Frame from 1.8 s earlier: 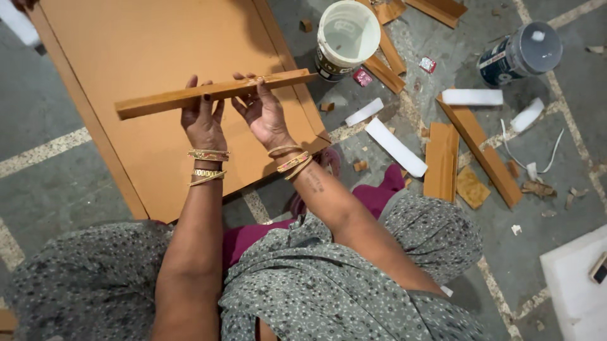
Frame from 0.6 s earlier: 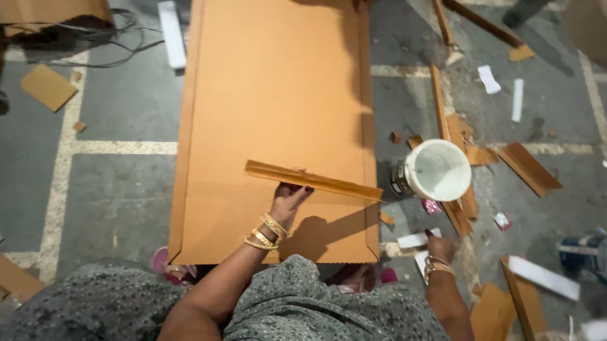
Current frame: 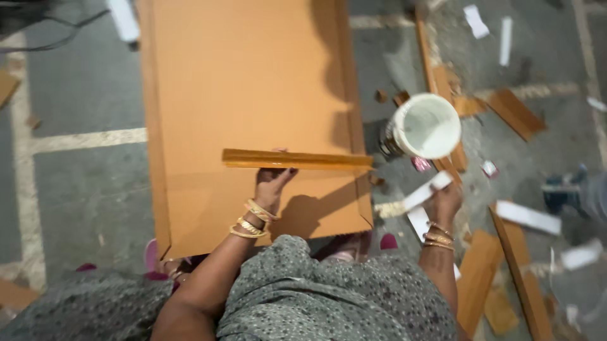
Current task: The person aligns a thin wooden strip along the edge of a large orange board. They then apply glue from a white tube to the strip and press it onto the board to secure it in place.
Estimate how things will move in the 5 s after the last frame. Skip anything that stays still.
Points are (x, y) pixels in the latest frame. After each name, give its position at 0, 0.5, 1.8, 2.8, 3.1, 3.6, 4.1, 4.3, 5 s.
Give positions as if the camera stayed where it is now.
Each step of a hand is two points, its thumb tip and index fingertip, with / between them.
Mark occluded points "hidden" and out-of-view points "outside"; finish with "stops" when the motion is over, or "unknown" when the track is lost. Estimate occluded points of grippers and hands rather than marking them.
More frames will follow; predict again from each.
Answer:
brown L-shaped edge strip: (297, 160) (307, 162) (311, 164) (303, 158) (313, 156) (305, 160) (324, 165) (326, 166) (333, 173)
white foam stick: (427, 191) (447, 123) (438, 142) (419, 198) (394, 199) (329, 236) (257, 269) (239, 274) (309, 260)
left hand: (293, 170)/(285, 152) (298, 172)/(292, 154) (304, 175)/(298, 155) (297, 172)/(284, 146) (309, 173)/(295, 144) (319, 174)/(317, 160) (339, 181)/(334, 163) (348, 196)/(346, 174) (331, 185)/(333, 168)
right hand: (432, 182)/(439, 188) (448, 129)/(459, 127) (452, 146)/(454, 139) (413, 179)/(415, 163) (394, 180)/(398, 165) (343, 199)/(349, 183) (293, 219)/(296, 198) (285, 217)/(280, 198) (328, 213)/(324, 194)

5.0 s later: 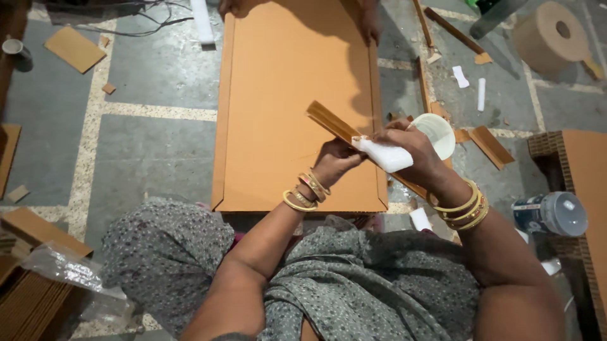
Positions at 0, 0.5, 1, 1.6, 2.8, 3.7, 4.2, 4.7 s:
brown L-shaped edge strip: (365, 147) (342, 134) (333, 127) (324, 133) (359, 168) (347, 158) (346, 150) (328, 131)
white foam stick: (383, 152) (403, 164) (438, 155) (423, 138) (364, 142) (368, 154) (378, 159) (390, 165)
left hand: (363, 156)/(365, 143) (338, 142)/(336, 123) (323, 132)/(315, 112) (328, 143)/(317, 124) (370, 179)/(371, 159) (367, 173)/(363, 154) (352, 164)/(352, 152) (321, 139)/(315, 117)
right hand: (372, 159)/(373, 140) (394, 166)/(394, 152) (427, 156)/(431, 149) (405, 142)/(406, 134) (349, 154)/(353, 142) (355, 155)/(358, 148) (368, 161)/(368, 156) (381, 168)/(381, 160)

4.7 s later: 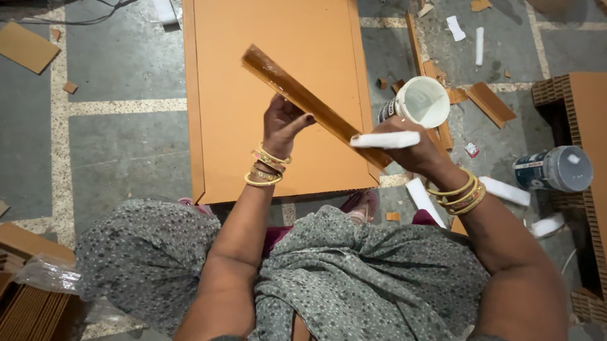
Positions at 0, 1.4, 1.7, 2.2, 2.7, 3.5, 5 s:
brown L-shaped edge strip: (316, 107) (283, 93) (282, 90) (294, 96) (287, 91) (287, 88) (328, 97)
white foam stick: (386, 140) (400, 117) (396, 125) (384, 126) (391, 128) (421, 112) (458, 124)
left hand: (309, 117)/(300, 92) (271, 97)/(264, 93) (271, 97)/(263, 88) (289, 103)/(279, 90) (275, 98)/(263, 84) (271, 94)/(260, 80) (309, 97)/(300, 90)
right hand: (377, 144)/(376, 135) (390, 127)/(391, 117) (389, 125)/(392, 123) (367, 127)/(374, 122) (383, 127)/(384, 119) (406, 113)/(414, 107) (441, 126)/(445, 118)

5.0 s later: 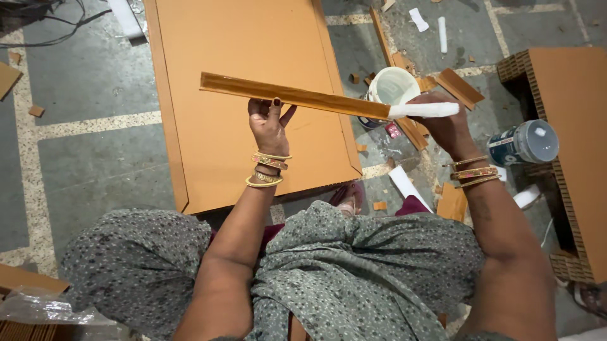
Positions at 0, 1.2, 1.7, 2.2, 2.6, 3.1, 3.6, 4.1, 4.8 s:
brown L-shaped edge strip: (296, 97) (297, 98) (294, 98) (306, 107) (315, 116) (333, 128) (253, 104) (210, 108) (145, 115)
white foam stick: (424, 111) (430, 101) (413, 103) (368, 105) (364, 100) (344, 88) (425, 75) (385, 164) (396, 166)
left hand: (277, 99)/(268, 93) (281, 104)/(269, 91) (290, 109)/(282, 95) (307, 121)/(298, 107) (321, 132)/(316, 116) (327, 136)/(325, 120) (260, 118)/(249, 105) (206, 111)/(200, 104) (102, 87)/(106, 89)
right hand: (409, 114)/(412, 106) (415, 107)/(422, 100) (397, 116)/(401, 101) (354, 120)/(356, 109) (347, 114)/(350, 102) (325, 107)/(326, 97) (410, 89)/(412, 81) (391, 155)/(395, 159) (357, 165)/(358, 161)

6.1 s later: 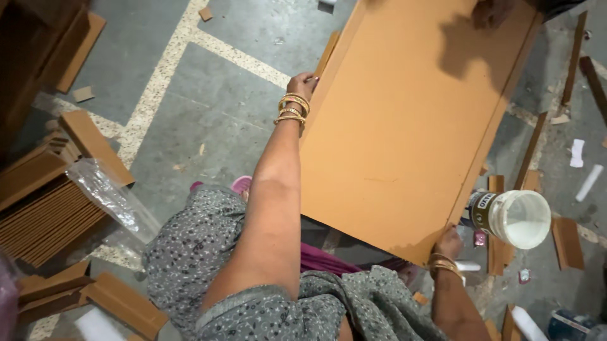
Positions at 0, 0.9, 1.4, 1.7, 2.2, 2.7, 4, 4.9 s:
brown L-shaped edge strip: (316, 78) (308, 78) (309, 80) (308, 83) (312, 88) (308, 99) (284, 94) (315, 48)
left hand: (319, 74)/(315, 72) (307, 80)/(305, 83) (311, 76)/(306, 95) (321, 87)/(309, 95) (324, 93)/(307, 99) (317, 106)/(303, 106) (295, 99)/(275, 99) (326, 52)/(307, 50)
right hand: (456, 217)/(444, 225) (450, 220)/(445, 225) (450, 219)/(443, 224) (452, 219)/(445, 224) (454, 218)/(446, 224) (448, 211)/(445, 221) (454, 183)/(452, 195) (486, 163)/(478, 179)

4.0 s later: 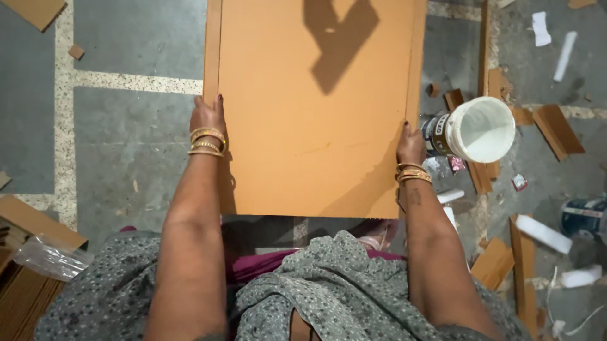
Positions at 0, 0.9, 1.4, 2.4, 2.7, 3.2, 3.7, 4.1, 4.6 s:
brown L-shaped edge strip: (210, 93) (218, 38) (215, 79) (214, 95) (212, 61) (222, 20) (222, 20) (222, 91) (224, 118)
left hand: (221, 94)/(204, 100) (229, 38)/(213, 43) (223, 82)/(207, 82) (220, 95)/(207, 111) (222, 57)/(210, 75) (232, 18)/(216, 28) (228, 21)/(211, 22) (229, 92)/(215, 96) (231, 121)/(220, 136)
right hand: (406, 123)/(411, 135) (429, 93)/(429, 111) (412, 123)/(416, 136) (405, 121)/(407, 136) (410, 94)/(412, 111) (421, 69)/(421, 89) (420, 77)/(424, 96) (413, 126)/(417, 136) (414, 138)/(419, 150)

